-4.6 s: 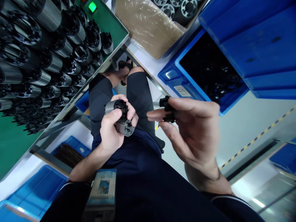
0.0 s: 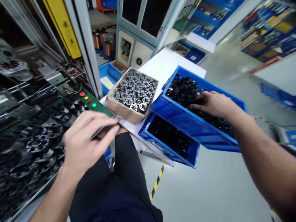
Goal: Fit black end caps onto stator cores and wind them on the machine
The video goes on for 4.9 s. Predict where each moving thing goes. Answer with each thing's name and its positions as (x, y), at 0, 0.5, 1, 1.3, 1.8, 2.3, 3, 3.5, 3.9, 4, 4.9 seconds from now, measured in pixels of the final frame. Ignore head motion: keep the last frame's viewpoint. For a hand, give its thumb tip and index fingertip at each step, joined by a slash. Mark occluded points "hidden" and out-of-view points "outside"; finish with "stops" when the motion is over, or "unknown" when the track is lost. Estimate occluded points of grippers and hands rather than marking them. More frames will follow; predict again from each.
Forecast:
pair of steel stator cores: hidden hidden hidden (135, 118) (112, 197) (111, 200) (105, 190) (112, 189) stops
black pronged end cap: hidden hidden hidden (198, 167) (113, 190) (116, 190) (109, 180) (113, 179) (114, 178) stops
black pronged end cap: hidden hidden hidden (224, 169) (135, 192) (135, 201) (140, 183) (133, 200) (133, 202) (134, 200) (133, 205)
left hand: (114, 126)/(118, 125) (143, 110)/(145, 103) (150, 104)/(145, 102) (138, 122)/(139, 113) (104, 173)/(124, 155) (105, 181)/(126, 170) (106, 172)/(112, 163) (107, 167)/(120, 167) (107, 166)/(119, 160) (107, 165)/(120, 165) (105, 166)/(122, 165)
right hand: (191, 103)/(196, 99) (205, 98)/(202, 94) (212, 100)/(217, 94) (198, 165)/(207, 162) (120, 183)/(113, 188) (125, 186)/(112, 187) (122, 177)/(127, 183) (112, 194)/(122, 202) (114, 191)/(121, 201) (116, 192)/(121, 202) (115, 190)/(120, 205)

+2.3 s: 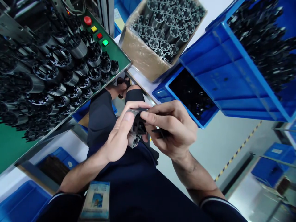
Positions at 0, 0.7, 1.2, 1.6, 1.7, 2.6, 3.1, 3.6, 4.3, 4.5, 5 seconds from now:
pair of steel stator cores: (135, 129) (124, 124) (129, 126) (129, 125) (128, 126) (129, 127) (128, 127) (128, 128) (128, 123) (127, 121) (125, 121)
black pronged end cap: (140, 122) (128, 117) (131, 117) (131, 117) (132, 118) (132, 116) (131, 118) (133, 120) (132, 115) stops
black pronged end cap: (162, 131) (166, 120) (155, 133) (152, 135) (153, 134) (155, 137) (161, 122) (155, 123) (156, 131) (154, 136) (156, 132)
left hand: (132, 109)/(149, 109) (129, 107)/(130, 104) (126, 104)/(137, 111) (125, 106)/(135, 106) (125, 106)/(135, 110) (124, 103)/(137, 111) (130, 101)/(137, 110) (128, 105)/(136, 115) (126, 106)/(132, 109) (124, 109)/(128, 107) (123, 115)/(127, 107)
right hand: (146, 122)/(139, 117) (145, 114)/(148, 121) (131, 128)/(143, 134) (132, 127)/(140, 134) (133, 128)/(140, 135) (133, 126)/(140, 135) (134, 124)/(150, 126) (130, 132)/(147, 127) (134, 125)/(144, 133) (133, 124)/(139, 135) (133, 124)/(139, 134)

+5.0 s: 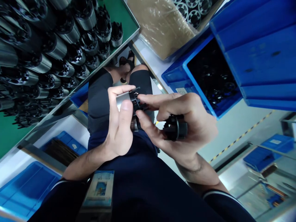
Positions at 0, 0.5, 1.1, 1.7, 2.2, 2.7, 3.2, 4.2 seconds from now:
pair of steel stator cores: (129, 109) (118, 107) (116, 106) (113, 110) (115, 111) (113, 115) (124, 115) (132, 117)
black pronged end cap: (137, 102) (125, 97) (117, 93) (120, 98) (124, 101) (121, 107) (131, 106) (138, 101)
black pronged end cap: (175, 127) (152, 121) (132, 117) (130, 123) (130, 125) (126, 131) (136, 130) (138, 133)
left hand: (127, 101)/(132, 90) (127, 85)/(129, 89) (97, 76)/(119, 84) (89, 83)/(123, 87) (91, 87)/(124, 89) (90, 99)/(120, 92) (121, 102)/(131, 95) (127, 77)/(154, 93)

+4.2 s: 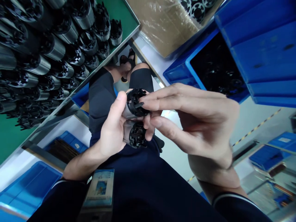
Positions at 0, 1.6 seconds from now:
pair of steel stator cores: (132, 119) (136, 134)
black pronged end cap: (138, 102) (146, 122)
black pronged end cap: (138, 136) (142, 148)
left hand: (126, 78)/(155, 93) (149, 105)/(160, 114)
right hand: (145, 120)/(140, 111) (143, 124)/(148, 110)

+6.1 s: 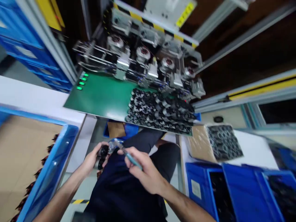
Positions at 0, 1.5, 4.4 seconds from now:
pair of steel stator cores: (106, 152) (199, 168) (165, 159)
teal-handled cutting pliers: (129, 157) (252, 182) hidden
left hand: (108, 143)/(110, 150) (217, 167)/(200, 164) (170, 150)/(168, 152)
right hand: (125, 165)/(117, 157) (225, 202)/(234, 180) (215, 192)/(213, 185)

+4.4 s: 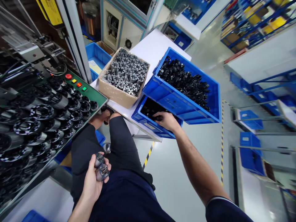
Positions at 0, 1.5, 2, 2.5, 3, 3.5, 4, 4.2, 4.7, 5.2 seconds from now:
pair of steel stator cores: (101, 168) (104, 170) (93, 164) (92, 163) (97, 161) (97, 162) (100, 169) (81, 177) outside (3, 183)
black plastic end cap: (158, 117) (111, 161) (92, 155) (93, 153) (97, 151) (99, 154) hidden hidden hidden hidden
black plastic end cap: hidden hidden (110, 163) (109, 161) (104, 166) (102, 171) hidden hidden hidden hidden
left hand: (97, 153)/(102, 153) (100, 161)/(115, 153) (92, 151)/(98, 148) (93, 149)/(98, 146) (83, 144)/(102, 145) (91, 147)/(105, 148) (98, 161)/(104, 153) (87, 177)/(88, 168) (20, 188)/(3, 187) (37, 175)/(22, 172)
right hand: (156, 121)/(152, 118) (116, 176)/(109, 174) (114, 176)/(107, 175) (113, 166)/(107, 161) (106, 176)/(102, 172) (99, 187)/(98, 175) (85, 200)/(85, 149) (102, 168)/(95, 147) (118, 168)/(114, 161) (126, 183)/(122, 175)

